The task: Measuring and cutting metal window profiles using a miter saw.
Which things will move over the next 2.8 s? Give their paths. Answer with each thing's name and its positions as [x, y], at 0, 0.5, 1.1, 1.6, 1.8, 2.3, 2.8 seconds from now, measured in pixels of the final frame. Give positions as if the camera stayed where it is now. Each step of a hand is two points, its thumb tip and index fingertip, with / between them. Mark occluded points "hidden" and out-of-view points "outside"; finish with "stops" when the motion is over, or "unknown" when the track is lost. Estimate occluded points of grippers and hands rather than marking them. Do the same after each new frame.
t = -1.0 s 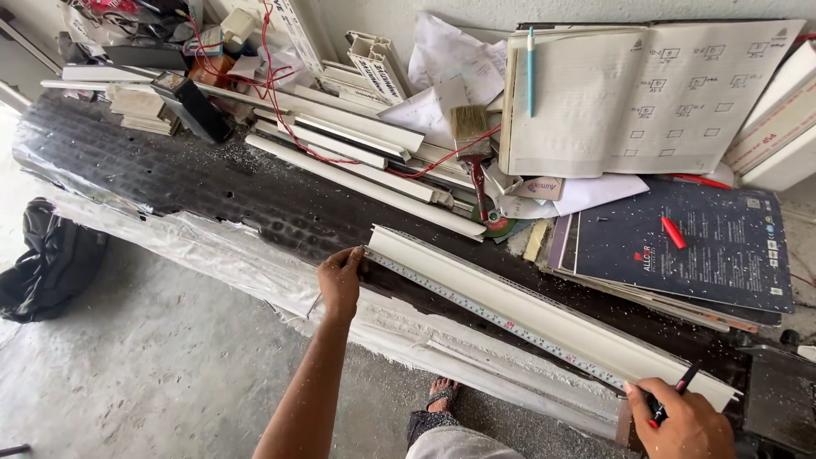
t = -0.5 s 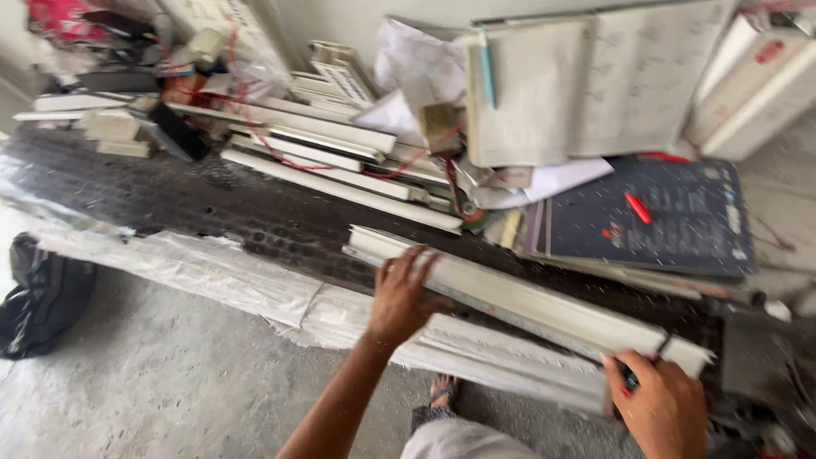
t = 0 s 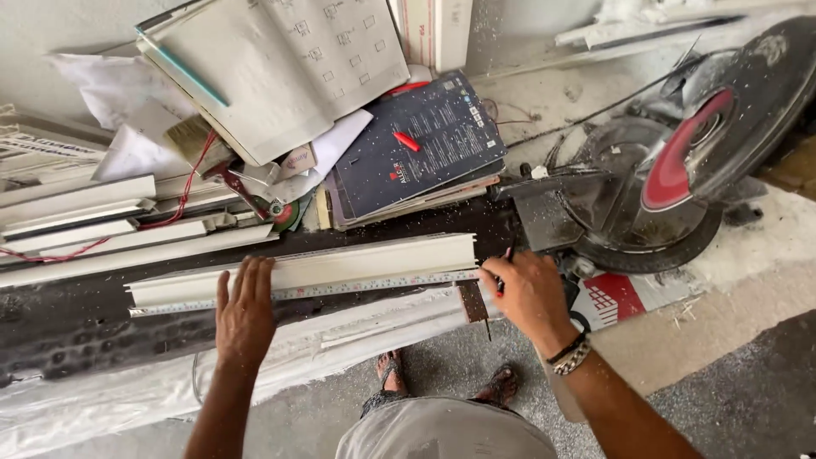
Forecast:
tape measure: [312, 291] [313, 290] [312, 289] [313, 291] [312, 300] [566, 348] [626, 349]
black and red marker pen: [505, 265] [507, 260] [506, 261] [509, 255] [511, 272] [560, 333] [665, 326]
left hand: [253, 305]/[270, 259] [249, 299]/[262, 260] [247, 305]/[261, 260] [252, 304]/[262, 260] [267, 310]/[262, 265] [302, 308]/[278, 256] [325, 303]/[309, 255]
right hand: [481, 274]/[488, 271] [485, 270]/[490, 269] [485, 268]/[491, 269] [486, 270]/[492, 270] [485, 282]/[489, 279] [543, 341]/[563, 324] [608, 339]/[646, 333]

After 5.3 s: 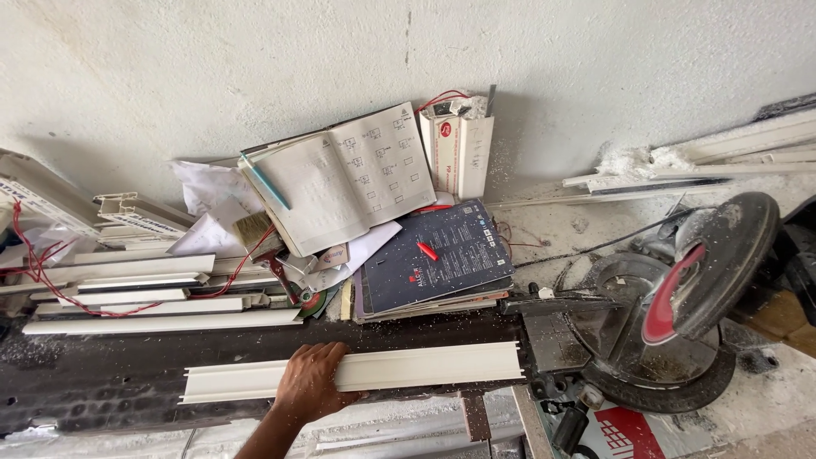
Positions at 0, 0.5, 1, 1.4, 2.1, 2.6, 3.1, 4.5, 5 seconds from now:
white window profile: [354, 371] [354, 379] [355, 378] [347, 381] [356, 393] [352, 391] [352, 392] [358, 374] [362, 379]
black and red marker pen: hidden hidden hidden [426, 251] [401, 192] [401, 189] [404, 185] [465, 436] hidden
left hand: [364, 397]/[346, 354] [363, 398]/[345, 362] [365, 398]/[345, 363] [359, 401]/[349, 357] [375, 416]/[358, 370] [374, 403]/[355, 371] [375, 411]/[355, 371] [368, 391]/[348, 354] [363, 410]/[355, 362]

